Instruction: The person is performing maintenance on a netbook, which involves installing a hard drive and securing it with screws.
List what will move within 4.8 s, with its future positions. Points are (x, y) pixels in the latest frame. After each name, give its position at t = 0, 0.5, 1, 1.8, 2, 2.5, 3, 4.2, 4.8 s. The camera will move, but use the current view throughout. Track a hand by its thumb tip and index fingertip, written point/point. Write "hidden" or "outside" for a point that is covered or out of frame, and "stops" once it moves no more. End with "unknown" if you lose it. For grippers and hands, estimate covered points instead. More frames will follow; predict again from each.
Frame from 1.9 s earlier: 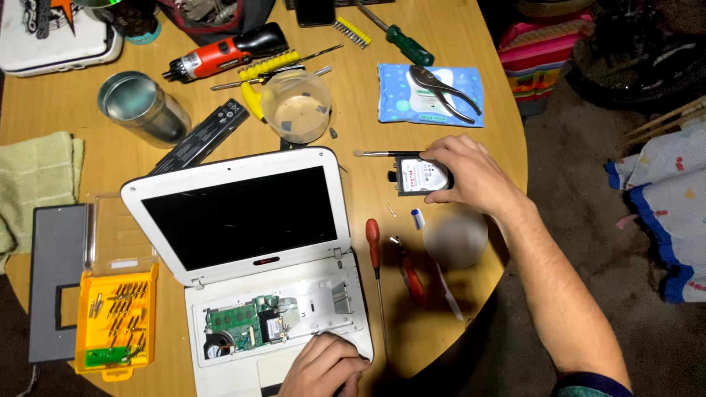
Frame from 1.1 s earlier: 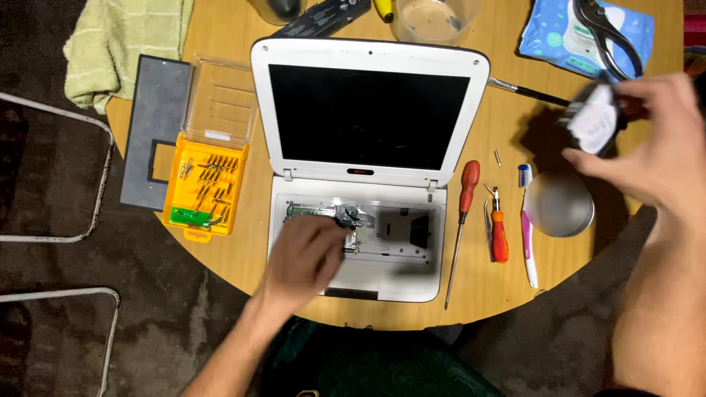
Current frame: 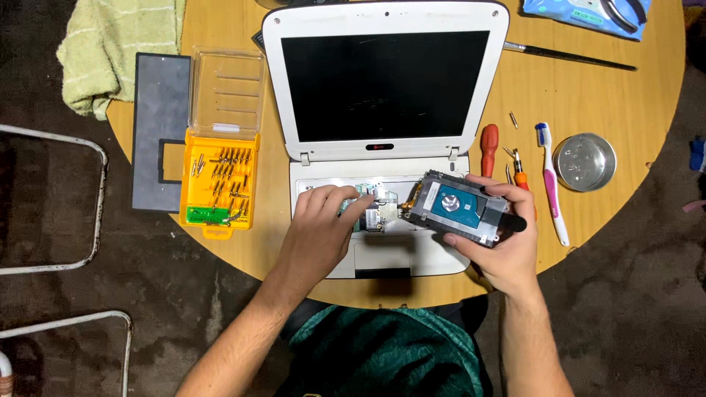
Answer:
hard drive in black caddy: (460, 208) (452, 212) (450, 211) (441, 207) (436, 205) (432, 204) (431, 205) (418, 206) (432, 226)
left hand: (348, 215)/(371, 198) (348, 216)/(373, 196) (354, 210)/(375, 191) (351, 207)/(375, 195) (350, 209)/(374, 200) (370, 201)/(369, 199) (373, 196)/(369, 196) (349, 218)/(368, 201) (394, 233)/(393, 216)
right hand: (444, 236)/(490, 192) (434, 238)/(480, 195) (434, 236)/(477, 195) (445, 235)/(444, 188) (439, 232)/(439, 191) (438, 232)/(437, 195) (435, 231)/(435, 200) (423, 233)/(419, 205) (468, 224)/(449, 220)

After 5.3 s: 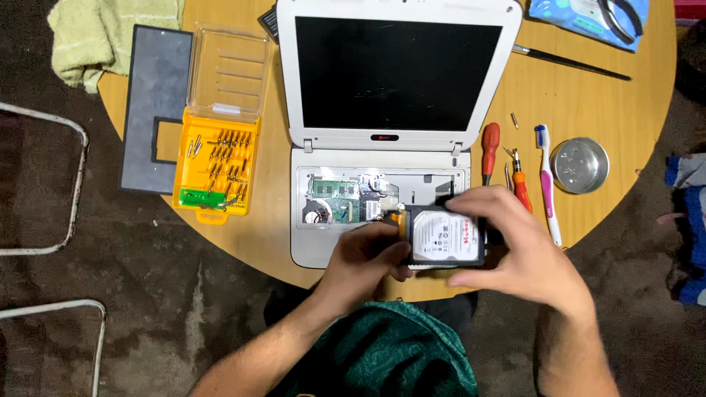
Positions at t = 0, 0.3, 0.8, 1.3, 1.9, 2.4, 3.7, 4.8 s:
hard drive in black caddy: (445, 236) (438, 204) (421, 201) (422, 199) (421, 198) (420, 199) (435, 198) (443, 202)
left hand: (407, 245)/(409, 242) (362, 204)/(369, 188) (348, 203)/(369, 188) (350, 208)/(373, 188) (354, 208)/(374, 190) (354, 208)/(374, 192) (351, 203)/(374, 182) (365, 186)/(372, 183)
right hand: (448, 286)/(449, 207) (430, 241)/(432, 190) (415, 234)/(409, 198) (410, 229)/(404, 199) (412, 223)/(398, 204) (430, 228)/(422, 204) (441, 230)/(462, 165) (443, 237)/(473, 169)

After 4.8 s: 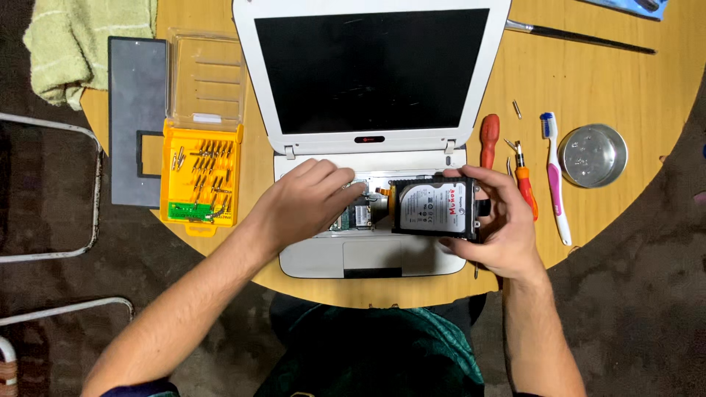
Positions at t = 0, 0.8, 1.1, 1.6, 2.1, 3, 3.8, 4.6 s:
hard drive in black caddy: (434, 206) (419, 199) (416, 199) (412, 201) (407, 204) stops
left hand: (349, 192)/(357, 189) (340, 209)/(353, 194) (338, 208)/(352, 193) stops
right hand: (434, 244)/(465, 168) (425, 235)/(449, 154) (425, 233)/(447, 151) (423, 233)/(440, 152) (415, 241)/(437, 159) (412, 240)/(435, 163) stops

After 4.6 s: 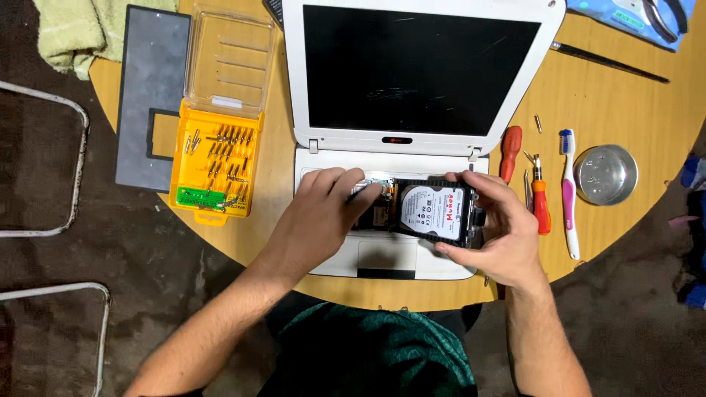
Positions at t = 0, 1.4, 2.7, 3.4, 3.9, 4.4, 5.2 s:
left hand: (355, 203)/(375, 190) (348, 203)/(375, 194) (356, 203)/(377, 195) (348, 198)/(370, 187) (344, 197)/(368, 188) (342, 196)/(376, 185) (384, 235)/(393, 224)
right hand: (431, 244)/(467, 174) (387, 246)/(390, 197) (387, 242)/(389, 193) (428, 243)/(434, 190) (436, 239)/(448, 199) (424, 237)/(428, 202) (423, 232)/(418, 217)

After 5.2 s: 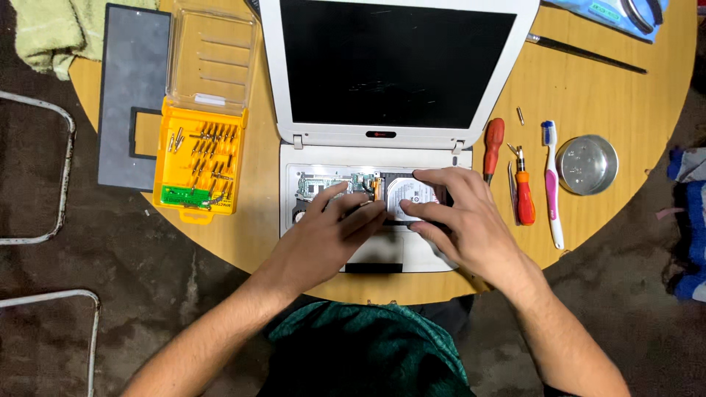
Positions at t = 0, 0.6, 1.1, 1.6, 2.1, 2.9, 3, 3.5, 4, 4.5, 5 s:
left hand: (370, 231)/(379, 219) (389, 229)/(390, 221) (384, 225)/(386, 218) (386, 223)/(388, 216) (382, 228)/(388, 222) (383, 244)/(392, 228) (381, 243)/(395, 226) (374, 248)/(376, 230) (371, 247)/(373, 231) (370, 248)/(374, 236) (382, 225)/(381, 222)
right hand: (409, 227)/(404, 212) (461, 229)/(456, 227) (455, 225)/(461, 224) (449, 226)/(457, 228) (456, 223)/(457, 223) (400, 268)/(425, 225) (398, 271)/(424, 226) (413, 228)/(415, 223) (407, 226)/(407, 182) (446, 230)/(445, 201) (450, 195)/(460, 203)

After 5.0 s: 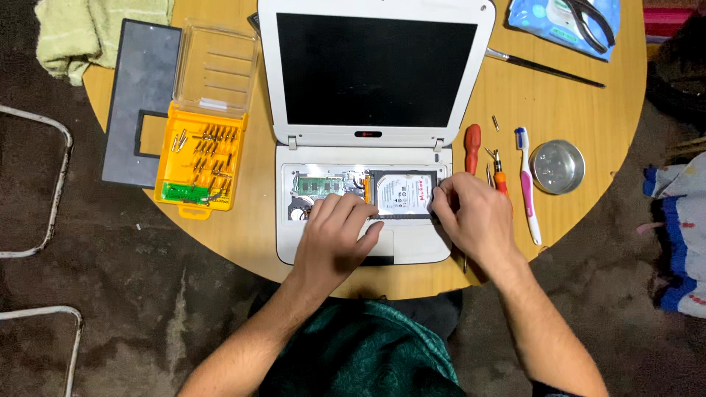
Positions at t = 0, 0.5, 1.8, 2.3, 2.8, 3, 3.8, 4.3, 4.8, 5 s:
left hand: (374, 218)/(373, 214) (376, 217)/(371, 218) (351, 212)/(370, 201) (347, 210)/(364, 184) (340, 205)/(354, 171) (339, 201)/(352, 165) (368, 216)/(370, 192) (371, 219)/(372, 206) (373, 217)/(374, 216) (356, 204)/(370, 189)
right hand: (437, 193)/(446, 200) (432, 199)/(444, 186) (427, 198)/(428, 164) (420, 226)/(405, 181) (425, 222)/(410, 189) (428, 224)/(417, 191) (429, 217)/(419, 189) (428, 216)/(418, 185) stops

